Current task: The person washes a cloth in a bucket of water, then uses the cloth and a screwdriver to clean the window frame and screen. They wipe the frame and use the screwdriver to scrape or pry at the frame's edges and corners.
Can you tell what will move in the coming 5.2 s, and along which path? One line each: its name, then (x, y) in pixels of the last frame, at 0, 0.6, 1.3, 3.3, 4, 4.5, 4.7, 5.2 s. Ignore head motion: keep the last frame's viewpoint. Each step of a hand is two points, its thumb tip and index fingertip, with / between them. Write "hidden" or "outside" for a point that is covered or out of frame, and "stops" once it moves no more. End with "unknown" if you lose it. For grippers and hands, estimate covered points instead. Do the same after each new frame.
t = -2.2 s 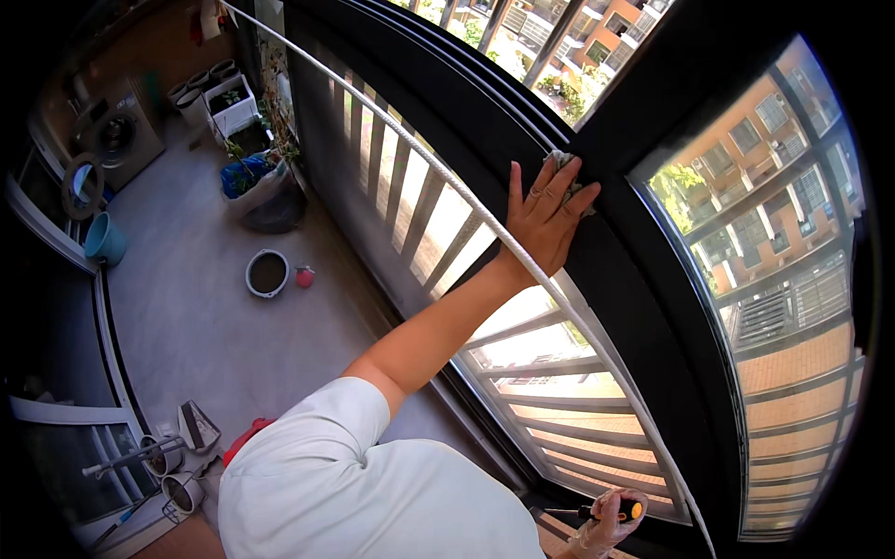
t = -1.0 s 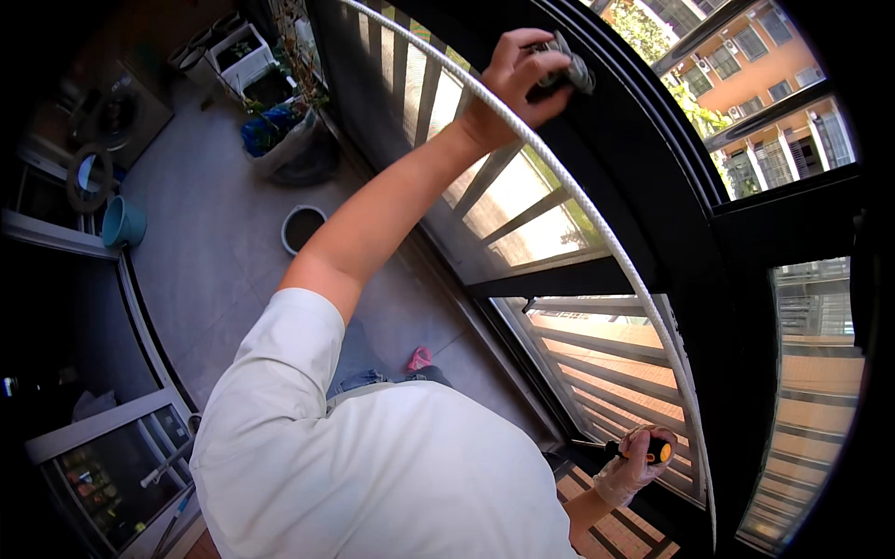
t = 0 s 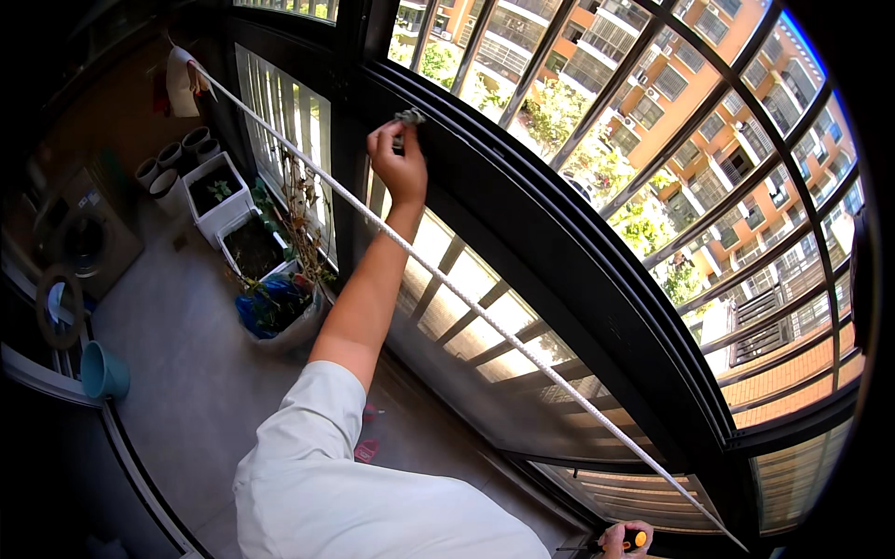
grey-green cloth: (407, 123) (344, 92) (457, 194) (433, 189) (336, 231) (340, 403) (336, 420) (327, 449)
black and yellow screwdriver: (613, 544) (625, 532) outside outside (573, 551) (566, 547) (574, 542) (571, 533)
left hand: (412, 125)/(405, 125) (350, 88)/(345, 94) (467, 200)/(461, 192) (433, 190)/(439, 180) (328, 210)/(336, 210) (339, 380)/(347, 382) (329, 395)/(338, 398) (318, 425)/(326, 426)
right hand: (619, 526)/(625, 524) (607, 518)/(616, 516) outside outside (566, 535)/(580, 535) (550, 537)/(563, 536) (556, 533)/(568, 530) (555, 527)/(566, 525)

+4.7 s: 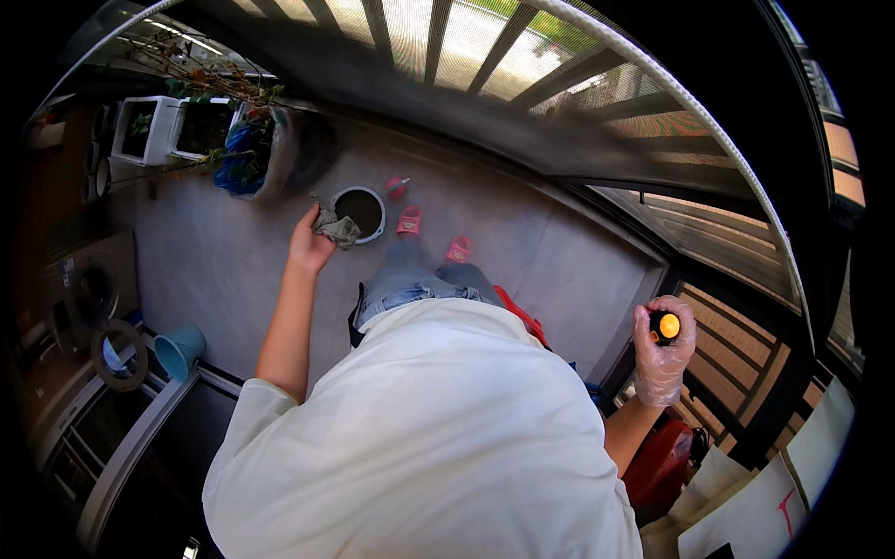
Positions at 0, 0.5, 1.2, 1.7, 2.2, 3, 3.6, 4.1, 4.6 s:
grey-green cloth: (336, 226) (341, 265) (550, 324) (825, 237) (825, 193) hidden (820, 166) (797, 103) (802, 83)
black and yellow screwdriver: (663, 328) (657, 312) (662, 369) (845, 324) (808, 356) (853, 273) (825, 238) hidden hidden
left hand: (314, 204)/(325, 201) (318, 245)/(327, 240) (551, 374)/(558, 319) (844, 231)/(792, 173) unknown
right hand: (637, 311)/(653, 308) (634, 300)/(649, 299) (589, 359)/(646, 304) (830, 297)/(849, 279) (819, 333)/(830, 323) unknown

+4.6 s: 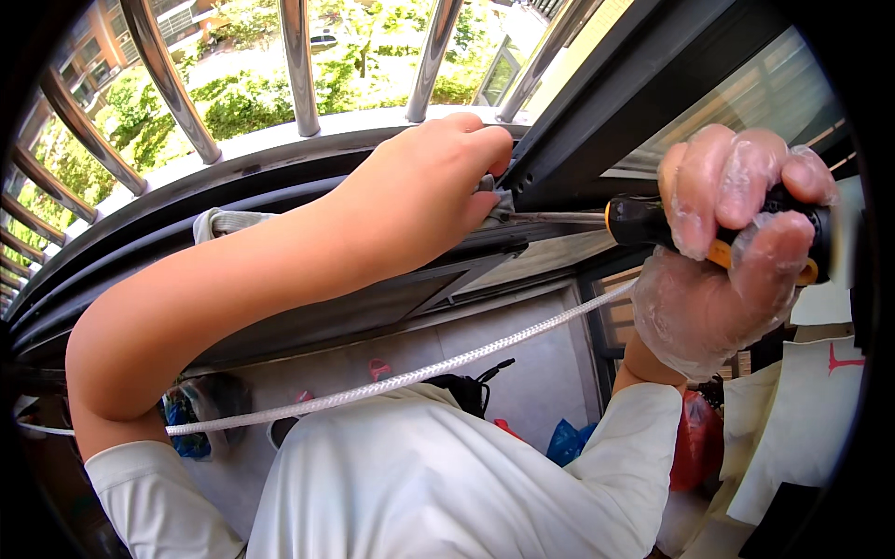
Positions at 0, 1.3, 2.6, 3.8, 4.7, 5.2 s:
grey-green cloth: (240, 222) (239, 228) (248, 255) (226, 254) (271, 257) (261, 253)
black and yellow screwdriver: (657, 224) (609, 186) (546, 186) (254, 199) (403, 245) (560, 208)
left hand: (494, 188)/(489, 176) (434, 224)/(444, 207) (116, 291)/(139, 231) (128, 245)/(141, 241) (255, 307)/(250, 269) (132, 303)/(145, 274)
right hand: (809, 278)/(793, 183) (731, 181)/(725, 117) (765, 145)/(778, 157) (220, 184)/(202, 90) (519, 260)/(435, 200) (649, 240)/(590, 195)

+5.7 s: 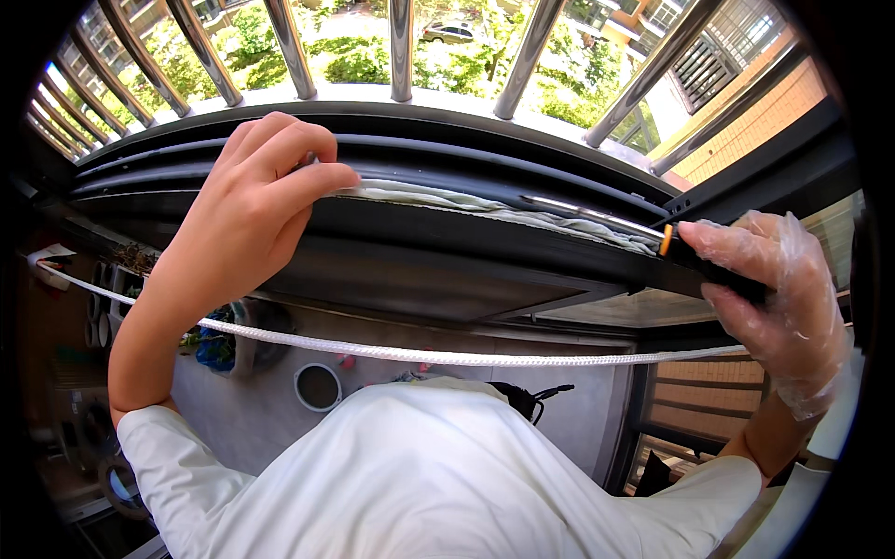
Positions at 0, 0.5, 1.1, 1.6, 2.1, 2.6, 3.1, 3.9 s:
grey-green cloth: (447, 200) (428, 198) (457, 206) (452, 194) (437, 191) (417, 177) (339, 146) (377, 155)
black and yellow screwdriver: (674, 243) (757, 303) (726, 281) (715, 270) (720, 268) (705, 253) (736, 249) (734, 271)
left hand: (302, 193)/(348, 181) (538, 276)/(586, 260) (593, 276)/(620, 261) (573, 259)/(600, 252) (575, 265)/(603, 259) (564, 253)/(595, 244) (574, 260)/(598, 253) (580, 243)/(610, 248)
right hand: (720, 299)/(692, 239) (781, 346)/(778, 294) (748, 322)/(739, 271) (733, 303)/(721, 257) (739, 298)/(730, 260) (732, 277)/(719, 242) (765, 287)/(772, 219) (802, 300)/(809, 270)

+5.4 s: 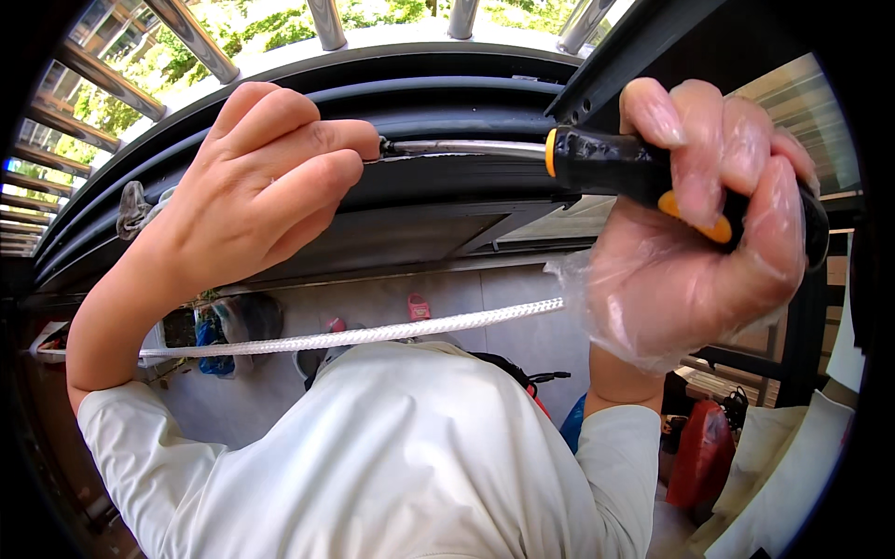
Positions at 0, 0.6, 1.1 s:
grey-green cloth: (143, 207) (258, 180) (235, 193)
black and yellow screwdriver: (608, 164) (618, 154) (672, 167)
left hand: (323, 181)/(352, 173) (161, 227)/(157, 197) (99, 214)/(96, 209)
right hand: (778, 182)/(769, 175) (685, 226)/(653, 121) (740, 237)/(672, 115)

